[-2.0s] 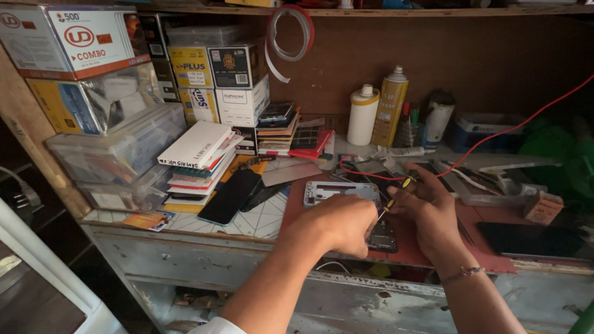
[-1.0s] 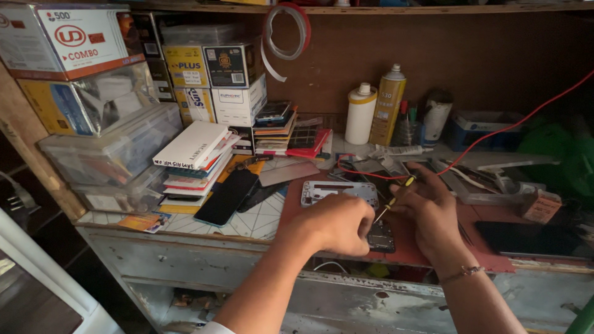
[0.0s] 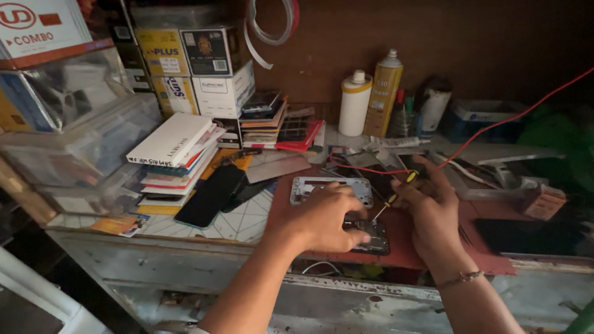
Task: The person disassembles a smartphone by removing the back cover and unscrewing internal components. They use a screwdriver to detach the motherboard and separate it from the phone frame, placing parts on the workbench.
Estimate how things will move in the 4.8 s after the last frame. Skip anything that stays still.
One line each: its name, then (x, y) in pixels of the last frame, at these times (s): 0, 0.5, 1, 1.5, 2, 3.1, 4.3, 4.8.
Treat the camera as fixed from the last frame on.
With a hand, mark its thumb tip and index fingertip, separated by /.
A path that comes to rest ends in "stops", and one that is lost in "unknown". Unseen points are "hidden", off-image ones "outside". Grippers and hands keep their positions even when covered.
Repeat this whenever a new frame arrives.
yellow and black screwdriver: (394, 197) (389, 203) (387, 221) (386, 229) (386, 233) (386, 234) (382, 237) (380, 238)
left hand: (363, 243)/(359, 220) (361, 266)/(356, 220) (356, 280)/(354, 237) (333, 258)/(335, 254) (325, 265)/(327, 256) (350, 278)/(348, 268) (337, 266)/(353, 266) (336, 265)/(350, 267)
right hand: (400, 187)/(413, 158) (392, 193)/(406, 165) (389, 208)/(404, 176) (388, 217)/(405, 186) (390, 220)/(408, 187) (389, 222)/(405, 191) (383, 224)/(397, 189) (380, 225)/(393, 189)

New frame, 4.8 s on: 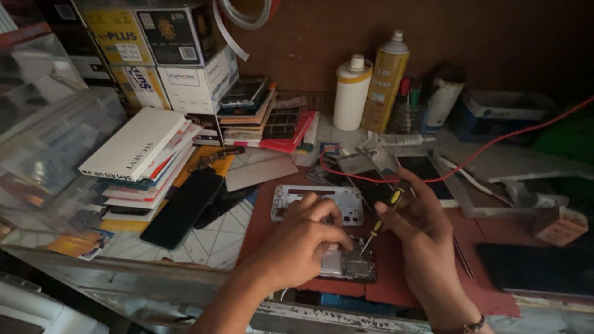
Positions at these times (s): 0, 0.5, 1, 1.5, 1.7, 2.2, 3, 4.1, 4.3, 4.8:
yellow and black screwdriver: (381, 223) (379, 221) (383, 219) (385, 219) (395, 218) (390, 219) (386, 217) (385, 206) stops
left hand: (333, 250)/(348, 252) (331, 252)/(340, 251) (341, 254)/(342, 249) (344, 290)/(346, 236) (344, 287)/(350, 227) (343, 286)/(352, 229) (342, 284)/(352, 232) (357, 277)/(354, 243) (356, 276)/(352, 242) (354, 260)/(355, 244)
right hand: (380, 210)/(397, 172) (379, 208)/(397, 169) (387, 207)/(407, 169) (392, 205)/(411, 167) (400, 205)/(429, 168) (390, 209)/(422, 169) (385, 213)/(403, 173) (384, 215)/(398, 173) (379, 209)/(395, 169) (388, 214)/(403, 171)

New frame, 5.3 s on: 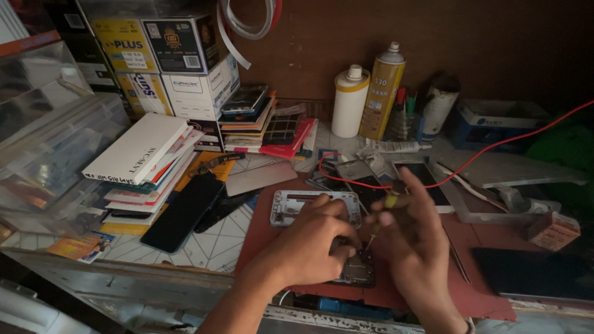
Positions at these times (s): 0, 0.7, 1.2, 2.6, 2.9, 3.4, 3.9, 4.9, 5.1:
yellow and black screwdriver: (382, 216) (382, 219) (380, 221) (389, 219) (395, 217) stops
left hand: (349, 255)/(354, 250) (352, 257)/(358, 251) (349, 259)/(358, 255) (357, 255)/(356, 249) (322, 217)/(323, 213) (297, 212)/(305, 209) (289, 201)/(297, 202) (351, 300)/(345, 249) (356, 299)/(349, 246)
right hand: (382, 221)/(403, 175) (382, 217)/(406, 170) (383, 219)/(404, 174) (399, 215)/(425, 176) (407, 210)/(434, 176) (407, 211)/(434, 177) (410, 210)/(436, 175) (413, 211)/(434, 179) (411, 210)/(435, 180)

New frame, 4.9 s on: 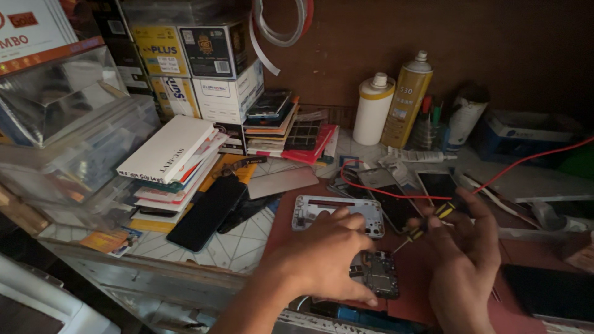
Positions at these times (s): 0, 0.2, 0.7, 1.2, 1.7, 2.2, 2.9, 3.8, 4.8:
yellow and black screwdriver: (421, 230) (421, 230) (421, 231) (417, 231) (420, 235) (421, 237) (424, 236) (433, 233) (436, 233)
left hand: (368, 310)/(363, 258) (373, 310)/(367, 255) (374, 310)/(367, 259) (378, 312)/(372, 257) (379, 312)/(373, 254) (380, 312)/(372, 256) (382, 314)/(372, 254) (386, 293)/(378, 258) (396, 295)/(384, 252)
right hand: (435, 223)/(458, 192) (432, 222)/(458, 193) (433, 224)/(462, 193) (430, 226)/(453, 195) (429, 226)/(453, 195) (432, 228)/(454, 196) (435, 228)/(459, 198) (451, 226)/(477, 198) (454, 227)/(483, 199)

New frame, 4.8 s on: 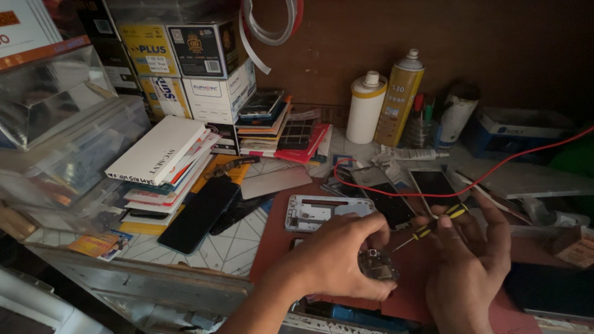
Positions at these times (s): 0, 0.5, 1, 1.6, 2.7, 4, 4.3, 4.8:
phone motherboard with flex cable: (378, 265) (358, 236) (351, 178) (329, 154) (360, 214) stops
left hand: (389, 292)/(377, 249) (373, 241)/(364, 241) (343, 175)/(342, 177) (325, 152)/(320, 151) (359, 239)/(355, 228) (312, 234)/(313, 217) (315, 226)/(312, 211) (316, 231)/(315, 223)
right hand: (445, 223)/(474, 195) (448, 220)/(476, 193) (445, 219)/(475, 192) (443, 222)/(473, 195) (436, 221)/(458, 192) stops

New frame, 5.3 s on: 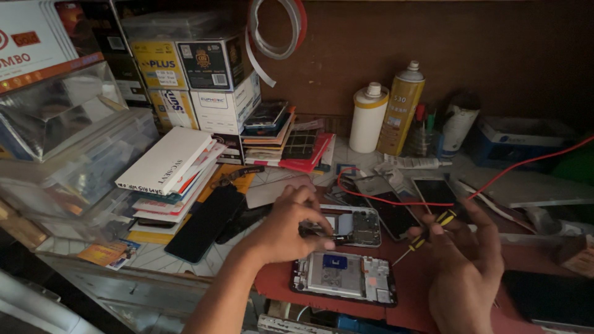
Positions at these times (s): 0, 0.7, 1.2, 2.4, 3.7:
phone frame with battery: (343, 276) (343, 276) (344, 277) (346, 274) (354, 237)
left hand: (329, 253)/(327, 237) (338, 252)/(334, 231) (338, 290)/(336, 256) (347, 293)/(350, 250) (334, 216)/(366, 223)
right hand: (437, 231)/(461, 201) (434, 230)/(460, 200) (425, 227)/(456, 200) (413, 245)/(415, 214) (360, 273)/(364, 239)

